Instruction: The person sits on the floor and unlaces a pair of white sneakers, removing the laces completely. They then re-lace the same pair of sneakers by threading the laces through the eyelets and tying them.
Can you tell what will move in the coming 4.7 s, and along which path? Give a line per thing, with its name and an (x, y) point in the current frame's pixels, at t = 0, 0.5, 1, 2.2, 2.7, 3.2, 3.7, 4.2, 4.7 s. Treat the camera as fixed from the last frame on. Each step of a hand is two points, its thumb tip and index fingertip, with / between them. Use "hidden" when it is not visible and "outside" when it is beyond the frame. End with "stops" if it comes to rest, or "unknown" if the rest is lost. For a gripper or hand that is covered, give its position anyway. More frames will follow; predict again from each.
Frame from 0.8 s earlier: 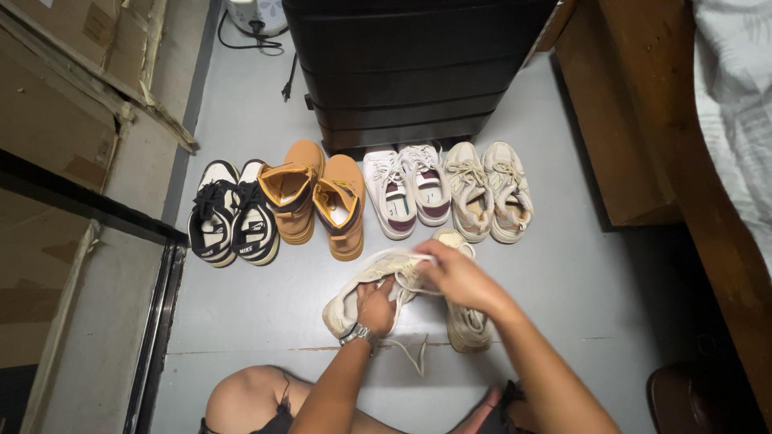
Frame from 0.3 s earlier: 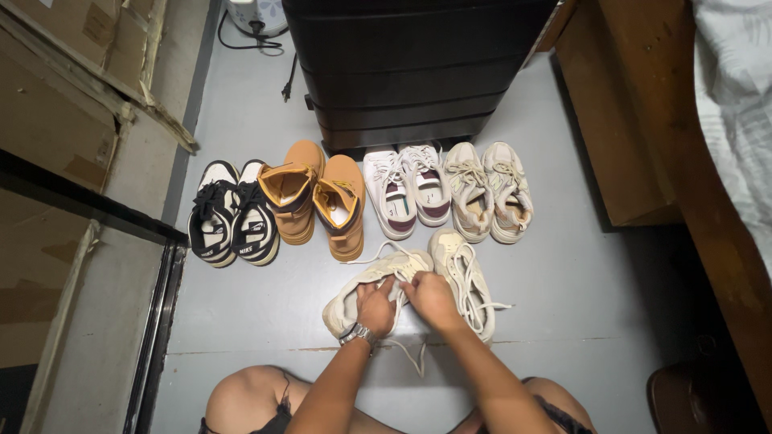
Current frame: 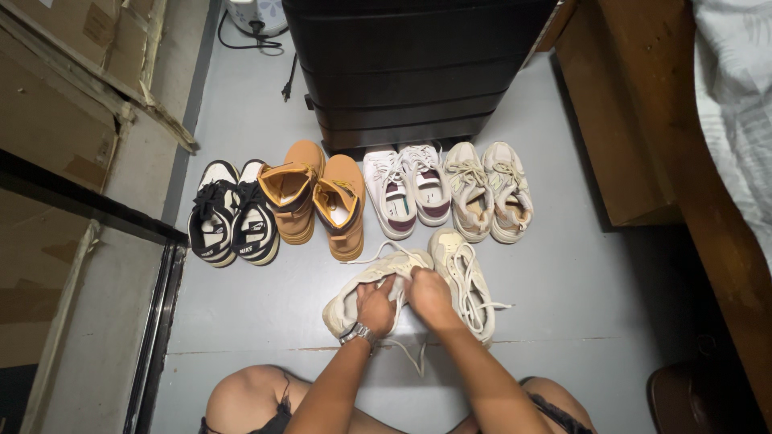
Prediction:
cream chunky sneaker: (372, 285) (372, 285) (372, 284) (378, 299) (378, 299) (378, 299) (378, 299) (380, 288) (389, 292)
off-white shoelace: (402, 277) (402, 277) (402, 283) (502, 278) (431, 237) (368, 236) (381, 259) (398, 273) (391, 285)
left hand: (395, 304)/(393, 273) (396, 304)/(394, 273) (398, 304)/(399, 274) (503, 309)/(525, 284) (447, 256)/(448, 241) (279, 161)/(328, 164) (365, 274)/(371, 228) (369, 310)/(374, 279) (370, 337)/(363, 327)
right hand: (402, 279)/(413, 276) (402, 283)/(412, 280) (405, 280)/(403, 289) (554, 282)/(540, 284) (454, 255)/(445, 261) (437, 301)/(425, 298) (398, 235)/(377, 242) (413, 258)/(418, 258) (463, 335)/(475, 328)

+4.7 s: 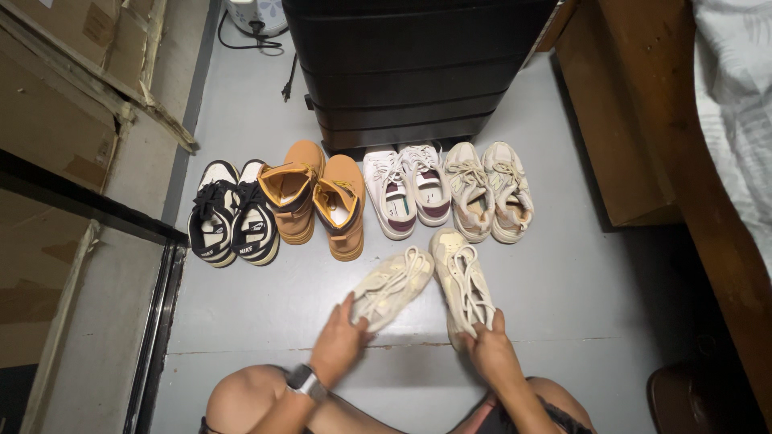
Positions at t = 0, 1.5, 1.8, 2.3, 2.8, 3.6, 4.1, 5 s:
cream chunky sneaker: (388, 292) (462, 269) (471, 273) (493, 260) (493, 264) (483, 282) (388, 198) (391, 203)
cream chunky sneaker: (463, 287) (510, 266) (518, 271) (542, 257) (544, 261) (539, 273) (429, 195) (432, 202)
off-white shoelace: (391, 285) (469, 262) (479, 266) (501, 256) (500, 256) (495, 263) (392, 192) (396, 197)
white sneaker with maroon tongue: (388, 194) (388, 194) (388, 194) (388, 194) (390, 189) (390, 305) (389, 343) (392, 339)
white sneaker with maroon tongue: (425, 184) (425, 184) (425, 184) (425, 184) (427, 182) (434, 306) (444, 356) (450, 341)
left hand: (370, 336)/(363, 326) (493, 318)/(485, 307) (505, 331)/(498, 321) (525, 312)/(521, 299) (439, 230)/(433, 197) (431, 378)/(427, 365) (441, 426)/(435, 406) (426, 414)/(432, 405)
right hand: (463, 334)/(474, 327) (503, 318)/(510, 308) (515, 325)/(522, 318) (537, 309)/(544, 303) (502, 303)/(508, 287) (492, 322)/(516, 315) (394, 240)/(407, 230) (448, 363)/(453, 312)

